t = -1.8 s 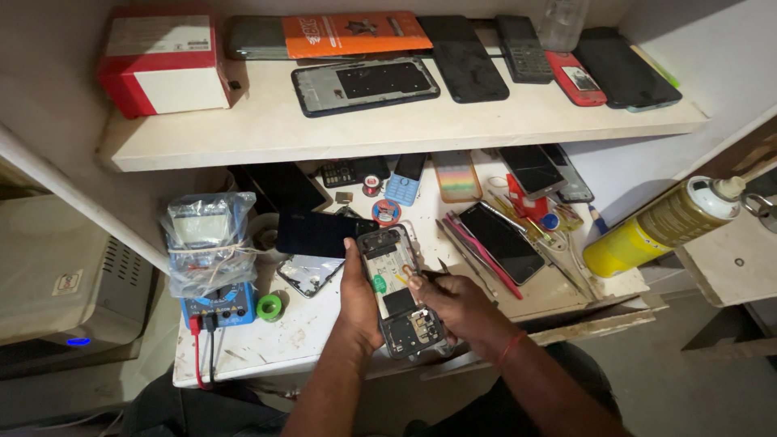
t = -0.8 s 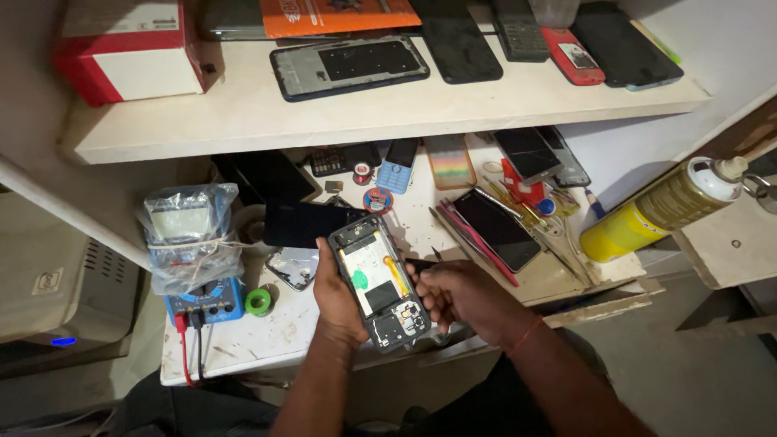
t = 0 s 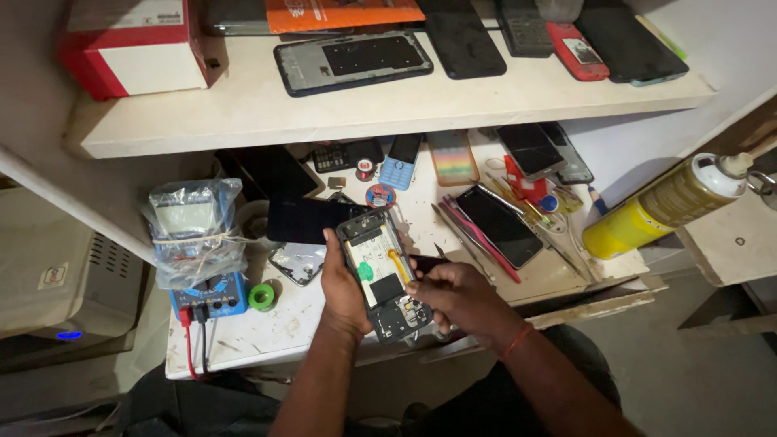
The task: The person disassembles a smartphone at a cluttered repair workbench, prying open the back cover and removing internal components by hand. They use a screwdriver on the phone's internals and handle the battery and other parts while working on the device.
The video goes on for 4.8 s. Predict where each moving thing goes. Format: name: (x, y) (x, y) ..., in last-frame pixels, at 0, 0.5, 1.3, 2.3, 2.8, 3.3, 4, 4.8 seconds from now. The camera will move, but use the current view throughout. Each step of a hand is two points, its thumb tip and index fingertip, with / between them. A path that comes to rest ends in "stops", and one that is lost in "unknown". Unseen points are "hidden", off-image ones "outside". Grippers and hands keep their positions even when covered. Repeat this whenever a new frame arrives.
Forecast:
smartphone with exposed battery: (384, 276) (380, 274) (372, 261) (359, 242) (355, 240) (349, 238) (376, 232) (393, 242)
left hand: (322, 231)/(394, 235) (316, 231)/(389, 228) (305, 243)/(358, 212) (296, 247)/(331, 207) (284, 244)/(326, 201) (270, 242)/(323, 195) (290, 234)/(342, 213) (357, 241)/(347, 233)
right hand: (409, 290)/(423, 299) (409, 284)/(432, 314) (411, 258)/(420, 290) (402, 222)/(400, 246) (412, 224)/(404, 246) (431, 251)/(417, 248) (435, 248)/(437, 204) (432, 260)/(443, 199)

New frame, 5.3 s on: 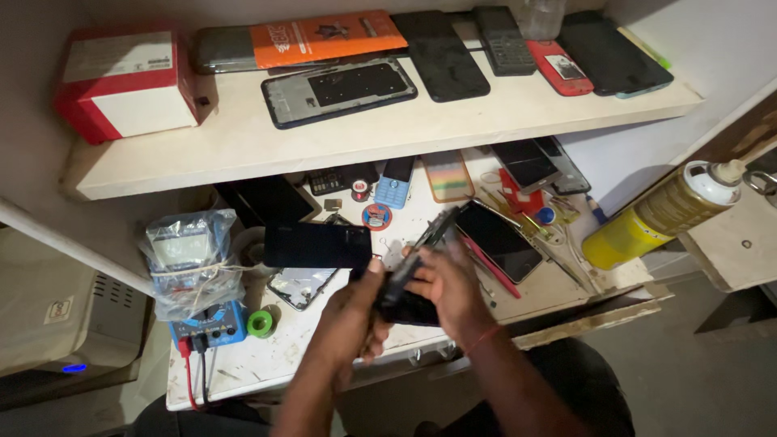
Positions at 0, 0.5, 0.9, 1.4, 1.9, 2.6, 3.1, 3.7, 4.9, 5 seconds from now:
smartphone with exposed battery: (416, 261) (406, 268) (410, 282) (413, 289) (412, 290) (422, 280) (437, 268) (438, 273) stops
left hand: (373, 267)/(385, 304) (392, 260)/(380, 211) (384, 262)/(385, 222) (374, 262)/(380, 234) (363, 249)/(375, 239) (362, 263)/(388, 232) (386, 273)/(394, 231) (385, 282)/(399, 242) (393, 277)/(399, 242) (386, 264)/(397, 239)
right hand: (425, 251)/(435, 216) (403, 271)/(391, 234) (396, 290)/(405, 233) (396, 300)/(384, 236) (396, 302)/(385, 235) (421, 308)/(387, 232) (442, 301)/(401, 238) (446, 309)/(402, 247) (455, 302)/(409, 246) (449, 299)/(404, 245)

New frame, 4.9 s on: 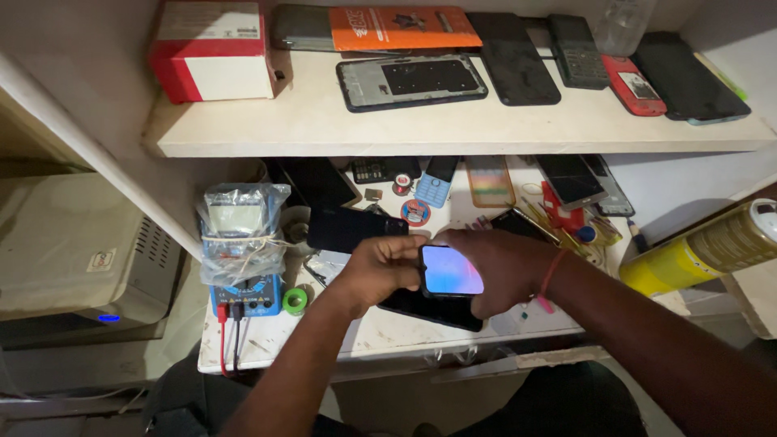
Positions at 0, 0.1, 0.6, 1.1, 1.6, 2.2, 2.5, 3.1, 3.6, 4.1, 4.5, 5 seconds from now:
smartphone with exposed battery: (467, 273) (470, 277) (468, 264) (464, 260) (453, 257) (450, 272) (452, 282) (450, 291) (454, 296) (460, 293) (452, 297) (443, 303)
left hand: (418, 275)/(428, 241) (415, 261)/(427, 238) (412, 244)/(406, 227) (410, 256)/(428, 266) (430, 268)/(414, 246) (396, 246)/(414, 248) (434, 279)/(425, 224) (426, 269)/(426, 227) (413, 248)/(418, 233) (414, 236)/(427, 231) (406, 236)/(416, 238) (402, 237)/(408, 244)
right hand: (480, 309)/(440, 247) (474, 306)/(434, 245) (484, 237)/(428, 244) (489, 235)/(440, 228) (478, 234)/(457, 228) (458, 245)/(441, 241) (456, 250)/(433, 251) (447, 255)/(418, 239) (442, 260)/(419, 232) (446, 257)/(421, 246) (443, 258)/(418, 236) (438, 265)/(420, 241)

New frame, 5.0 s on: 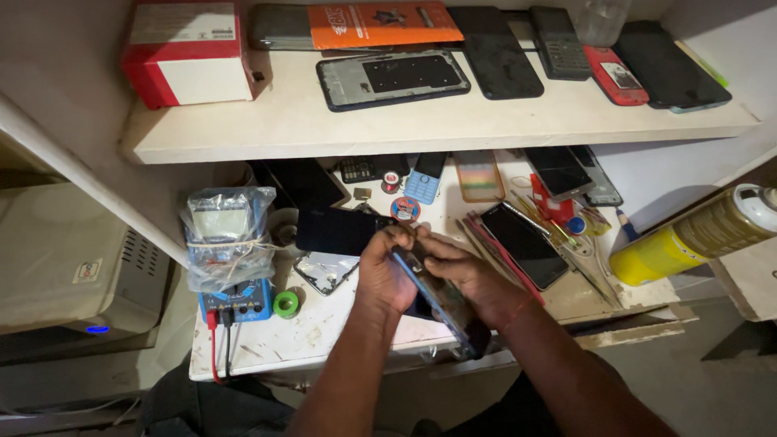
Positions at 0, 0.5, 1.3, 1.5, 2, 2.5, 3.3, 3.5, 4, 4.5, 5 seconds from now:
smartphone with exposed battery: (437, 299) (429, 281) (416, 289) (416, 292) (412, 302) (413, 303) (415, 305) (414, 306) (413, 307) stops
silver precision screwdriver: (526, 217) (526, 217) (526, 217) (526, 217) (522, 213) (498, 213) (444, 261) (447, 261) (444, 263) (451, 263) (456, 260)
left hand: (393, 235)/(399, 241) (378, 236)/(422, 227) (372, 252)/(429, 254) (373, 256)/(426, 258) (375, 262)/(434, 268) (378, 263)/(434, 268) (380, 263)/(437, 271) (378, 261)/(438, 276) (380, 261)/(437, 278) (395, 260)/(440, 290) (396, 260)/(444, 292)
right hand: (431, 261)/(412, 238) (428, 244)/(420, 212) (420, 263)/(420, 219) (422, 268)/(425, 229) (532, 230)/(537, 216) (515, 228)/(512, 212) (440, 268)/(442, 259) (439, 265)/(445, 259) (437, 267)/(462, 288) (439, 269)/(449, 267) (444, 262)/(469, 274)

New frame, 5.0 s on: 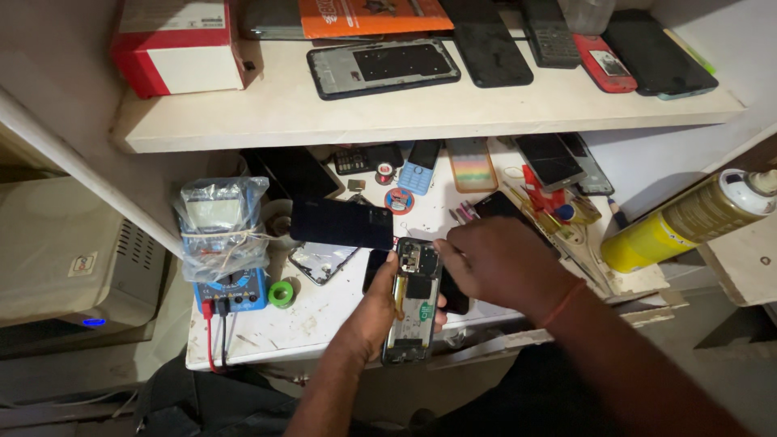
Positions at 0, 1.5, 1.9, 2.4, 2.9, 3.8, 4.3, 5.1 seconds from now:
right hand: (438, 251)/(462, 263) (448, 258)/(443, 245) (453, 262)/(445, 246) (445, 264)/(458, 261) (449, 262)/(456, 262) (444, 264)/(461, 261) (446, 256)/(457, 257) (450, 263)/(458, 266)

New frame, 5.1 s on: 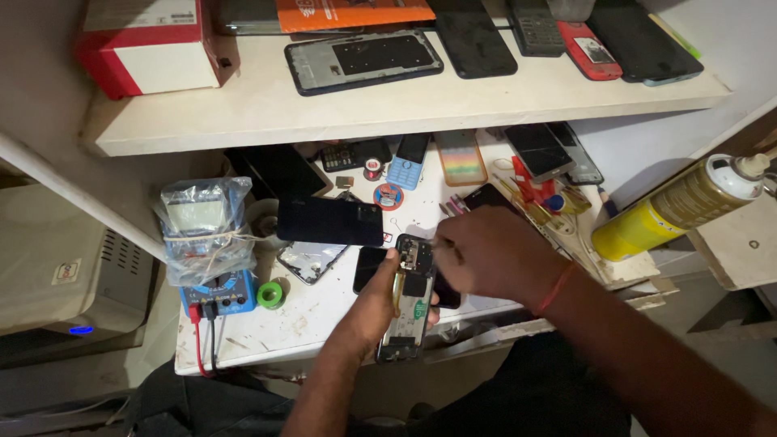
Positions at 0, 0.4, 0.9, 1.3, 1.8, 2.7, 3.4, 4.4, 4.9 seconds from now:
smartphone with exposed battery: (407, 299) (408, 299) (407, 297) (407, 297) (403, 296) (412, 301) (404, 297) (398, 296) (382, 274)
silver precision screwdriver: (443, 243) (443, 241) (451, 243) (450, 246) (436, 237) (420, 228) (414, 248) (459, 220) (467, 233)
left hand: (390, 252)/(430, 285) (392, 250)/(436, 295) (392, 249)/(436, 294) (390, 250)/(435, 292) (380, 248)/(426, 276) (396, 249)/(436, 274) (382, 245)/(424, 268) (369, 259)/(421, 266) (339, 258)/(393, 239)
right hand: (442, 257)/(450, 260) (442, 248)/(452, 251) (448, 251)/(436, 242) (443, 256)/(430, 242) (427, 247)/(429, 230) (416, 241)/(429, 241) (422, 253)/(424, 234) (455, 226)/(458, 218) (424, 308)/(441, 314)

